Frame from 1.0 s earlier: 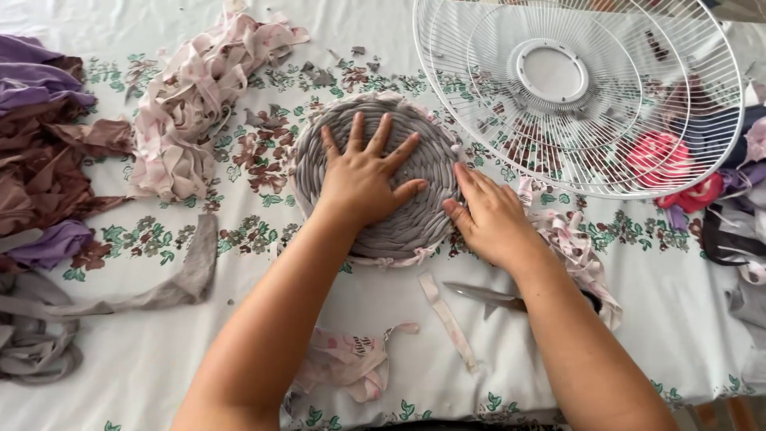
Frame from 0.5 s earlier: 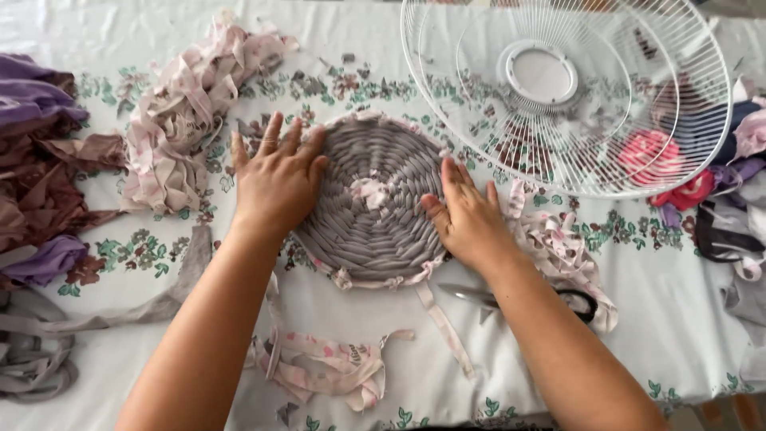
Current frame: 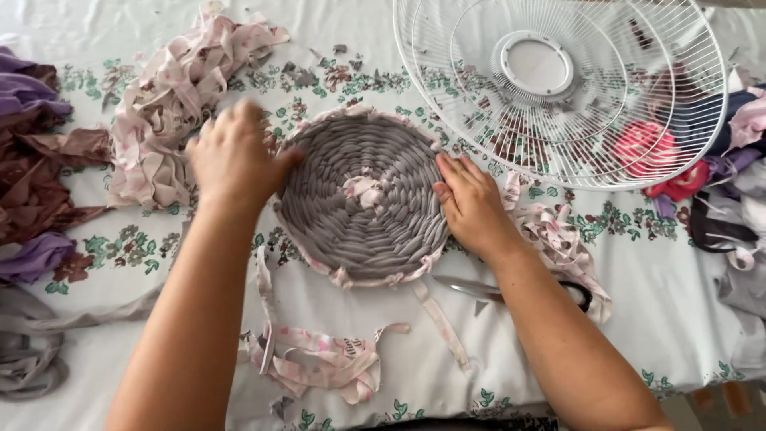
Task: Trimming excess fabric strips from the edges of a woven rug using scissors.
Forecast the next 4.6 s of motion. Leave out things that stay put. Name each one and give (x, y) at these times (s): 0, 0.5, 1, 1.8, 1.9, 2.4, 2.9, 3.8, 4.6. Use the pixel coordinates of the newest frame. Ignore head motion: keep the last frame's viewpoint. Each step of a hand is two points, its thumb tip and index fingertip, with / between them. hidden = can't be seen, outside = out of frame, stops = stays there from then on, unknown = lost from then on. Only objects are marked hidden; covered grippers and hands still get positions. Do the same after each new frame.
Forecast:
round grey woven rug: (363, 196) (363, 196) (367, 194) (345, 281) (330, 285) (195, 277) outside outside (116, 307)
large pile of pale pink fabric strips: (175, 105) (175, 105) (175, 105) (175, 105) (175, 105) (175, 105) (175, 105) (205, 72) (252, 125)
single pale pink fabric strip: (440, 323) (440, 323) (440, 323) (440, 323) (440, 323) (440, 323) (440, 323) (440, 323) (552, 191)
bundle of long grey fabric strips: (33, 335) (33, 335) (33, 335) (33, 335) (33, 335) (33, 335) outside outside hidden
left hand: (309, 154)/(259, 125) (383, 103)/(377, 94) (312, 191)/(293, 187) (265, 255)/(301, 238) (232, 265)/(276, 251) (62, 312)/(29, 285) (2, 225)/(18, 202) (226, 311)/(204, 258) (223, 296)/(192, 253)
right hand: (436, 188)/(436, 157) (423, 189)/(431, 153) (427, 188)/(454, 153) (426, 230)/(404, 239) (433, 218)/(404, 225) (316, 205)/(294, 210) (155, 309)/(120, 239) (243, 118)/(220, 93) (562, 224)/(555, 215)

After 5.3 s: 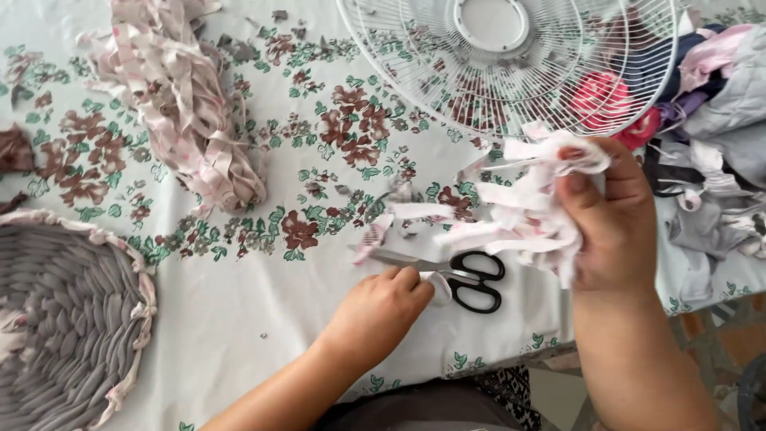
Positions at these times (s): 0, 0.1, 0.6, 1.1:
small bunch of pink and white fabric offcuts: (539, 204) (546, 213) (411, 171) (501, 187)
left hand: (411, 302)/(415, 291) (415, 295)/(426, 282) (339, 233)/(339, 207) (285, 218)/(282, 198)
right hand: (569, 184)/(580, 148) (579, 192)/(581, 162) (397, 184)/(403, 153) (523, 208)/(512, 196)

